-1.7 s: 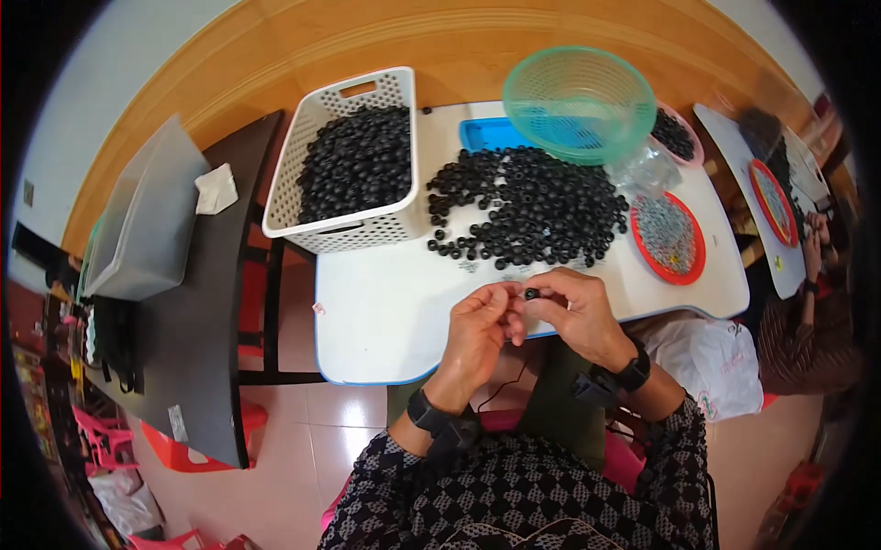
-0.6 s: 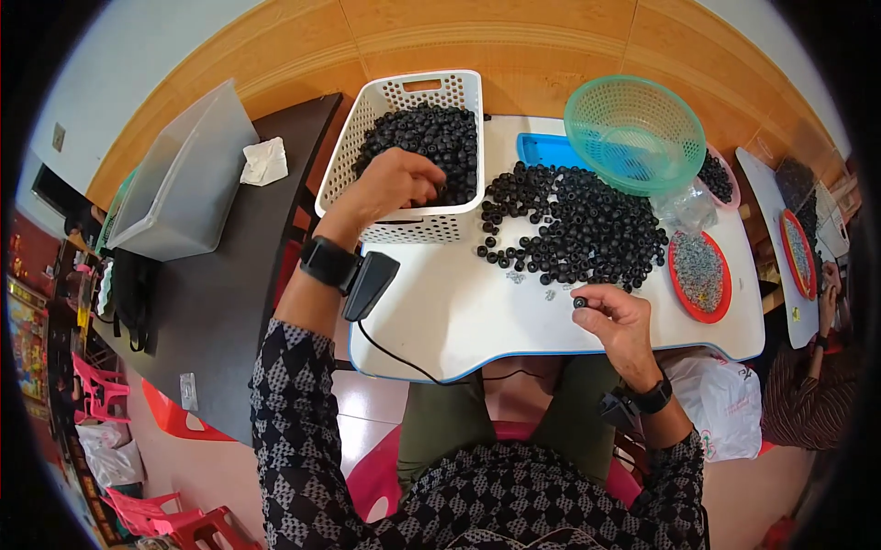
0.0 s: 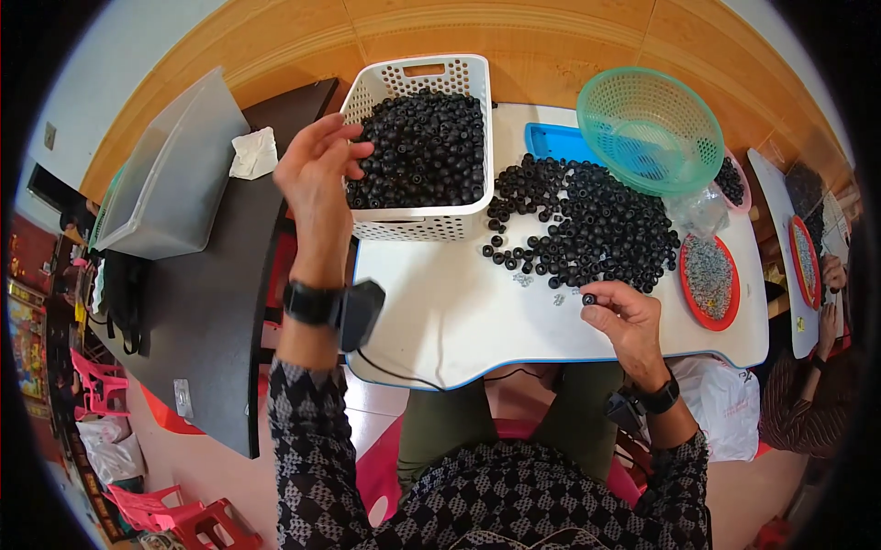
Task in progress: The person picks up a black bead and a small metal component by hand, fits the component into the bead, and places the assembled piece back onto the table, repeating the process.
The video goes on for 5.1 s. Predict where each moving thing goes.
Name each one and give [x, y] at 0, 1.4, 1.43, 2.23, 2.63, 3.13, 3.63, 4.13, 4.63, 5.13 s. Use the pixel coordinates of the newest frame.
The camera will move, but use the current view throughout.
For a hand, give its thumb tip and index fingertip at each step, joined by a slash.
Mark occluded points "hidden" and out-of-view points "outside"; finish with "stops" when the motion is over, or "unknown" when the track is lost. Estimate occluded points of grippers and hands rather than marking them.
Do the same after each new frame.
black bead: [589, 298] [521, 287] [519, 284] [682, 156] [624, 170] [624, 170] hidden hidden hidden hidden
black bead: hidden hidden hidden hidden hidden hidden [565, 313] [575, 343] [576, 365] [579, 372]
left hand: [344, 161]/[344, 136] [521, 301]/[532, 319] [520, 300]/[531, 318] [547, 311]/[555, 320] [550, 322]/[552, 323] [549, 321]/[554, 322] [551, 326]/[555, 311] [562, 354]/[565, 339] [555, 371]/[566, 364] [557, 374]/[569, 374]
right hand: [583, 326]/[582, 306] [535, 318]/[531, 295] [534, 317]/[529, 295] [673, 175]/[677, 155] [599, 252]/[596, 239] [567, 267]/[572, 263] [566, 329]/[567, 317] [579, 359]/[578, 346] [582, 387]/[582, 374] [580, 392]/[585, 381]

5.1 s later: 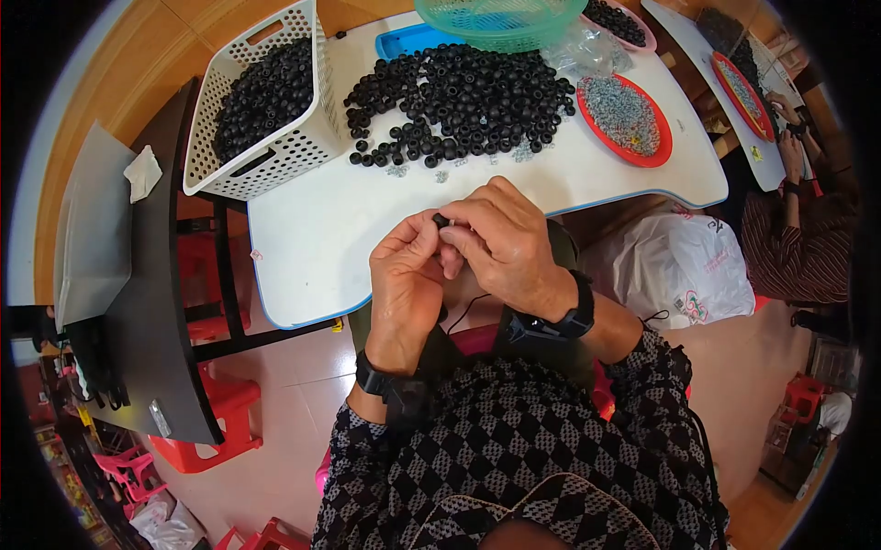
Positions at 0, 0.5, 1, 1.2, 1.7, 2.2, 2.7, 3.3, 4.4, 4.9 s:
black bead: [440, 220] [440, 218] [455, 220] [452, 221] [455, 214] [451, 211] [385, 206] [383, 202] [420, 198] [438, 196]
left hand: [416, 232]/[436, 229] [413, 229]/[433, 240] [428, 231]/[439, 245] [427, 232]/[441, 240] [431, 230]/[443, 235] [425, 226]/[436, 236] [369, 218]/[384, 224] [367, 215]/[382, 218] [403, 212]/[417, 219] [419, 209]/[429, 217]
right hand: [452, 243]/[442, 224] [457, 246]/[447, 223] [463, 244]/[454, 223] [463, 238]/[453, 219] [461, 231]/[452, 217] [456, 229]/[447, 214] [467, 169]/[457, 161] [452, 170]/[447, 167] [432, 206]/[433, 196] [446, 209]/[444, 198]

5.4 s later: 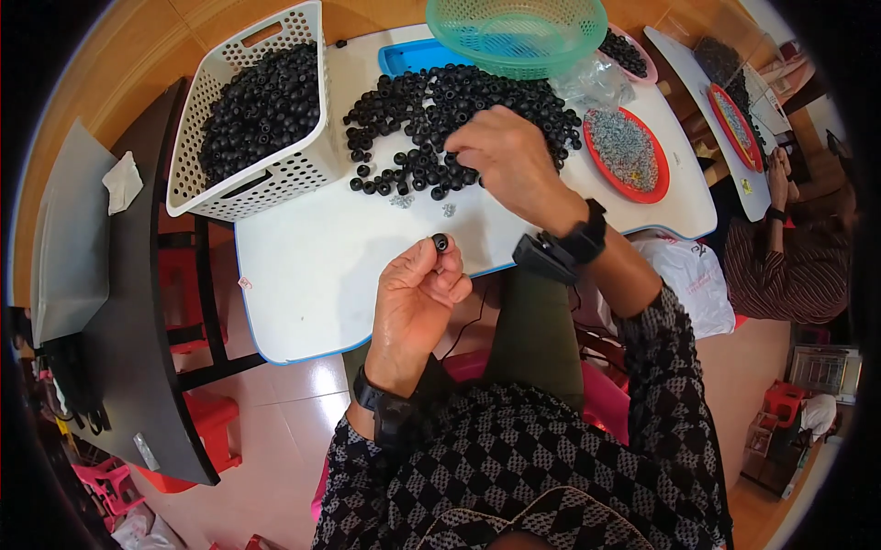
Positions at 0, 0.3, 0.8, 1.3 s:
right hand: [459, 173]/[452, 166] [439, 169]/[429, 172] [434, 178]/[420, 178] [431, 183]/[427, 179]

